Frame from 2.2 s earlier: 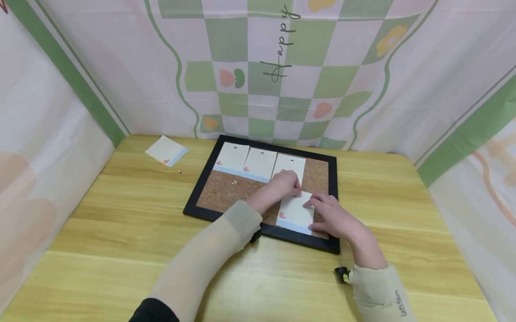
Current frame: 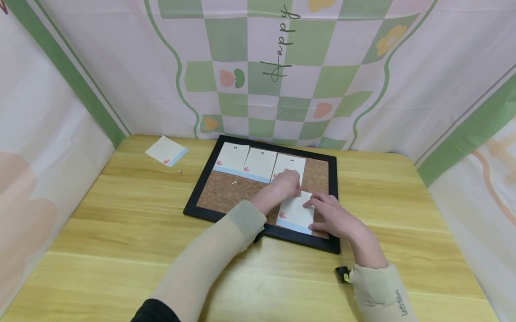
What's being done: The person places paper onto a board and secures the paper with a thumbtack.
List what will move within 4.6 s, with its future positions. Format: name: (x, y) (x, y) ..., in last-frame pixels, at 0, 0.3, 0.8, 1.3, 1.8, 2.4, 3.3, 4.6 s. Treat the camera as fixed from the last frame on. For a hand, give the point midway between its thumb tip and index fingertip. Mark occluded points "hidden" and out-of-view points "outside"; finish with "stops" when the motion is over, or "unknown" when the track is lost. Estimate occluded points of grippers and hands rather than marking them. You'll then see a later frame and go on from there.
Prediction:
left hand: (310, 193) (310, 193) (309, 192) (309, 192) (309, 193) (307, 195) (293, 198) (187, 144)

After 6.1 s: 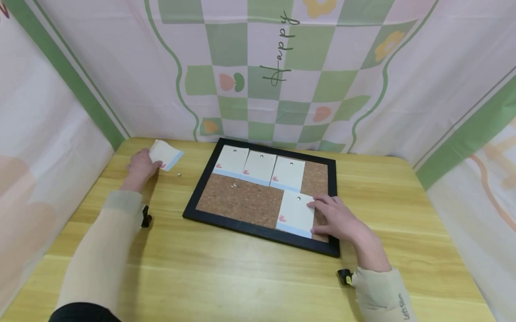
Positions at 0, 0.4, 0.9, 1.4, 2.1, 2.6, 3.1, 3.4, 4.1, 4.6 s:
white note paper with blue stripe: (165, 156) (164, 155) (162, 154) (160, 151) (169, 144) (198, 158) (220, 168) (230, 174) (248, 188) (257, 196)
left hand: (165, 158) (165, 157) (160, 156) (163, 157) (175, 148) (200, 157) (220, 165) (229, 168) (248, 181) (258, 189)

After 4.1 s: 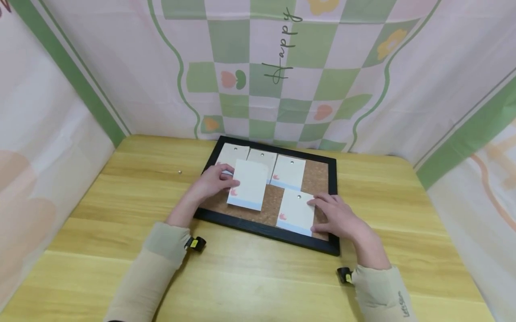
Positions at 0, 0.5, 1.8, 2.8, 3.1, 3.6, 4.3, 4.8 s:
white note paper with blue stripe: (248, 185) (258, 194) (262, 200) stops
left hand: (249, 179) (259, 187) (263, 194) (263, 192) (266, 195) (269, 201) (268, 203) (260, 191)

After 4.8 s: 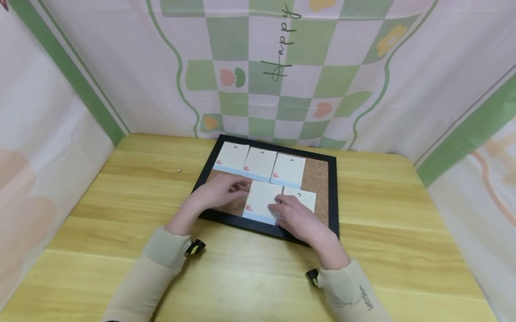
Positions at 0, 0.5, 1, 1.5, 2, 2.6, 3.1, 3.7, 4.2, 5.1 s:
left hand: (260, 189) (246, 184) (216, 176) (194, 168) (194, 169) stops

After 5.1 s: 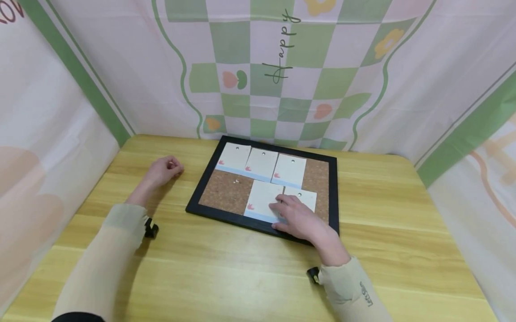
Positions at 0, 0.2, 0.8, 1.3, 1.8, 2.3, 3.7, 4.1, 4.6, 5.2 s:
silver thumbtack: (181, 169) (182, 169) (202, 169) (227, 173) (256, 183) (267, 188) stops
left hand: (193, 168) (193, 168) (213, 167) (238, 173) (267, 181) (279, 187) stops

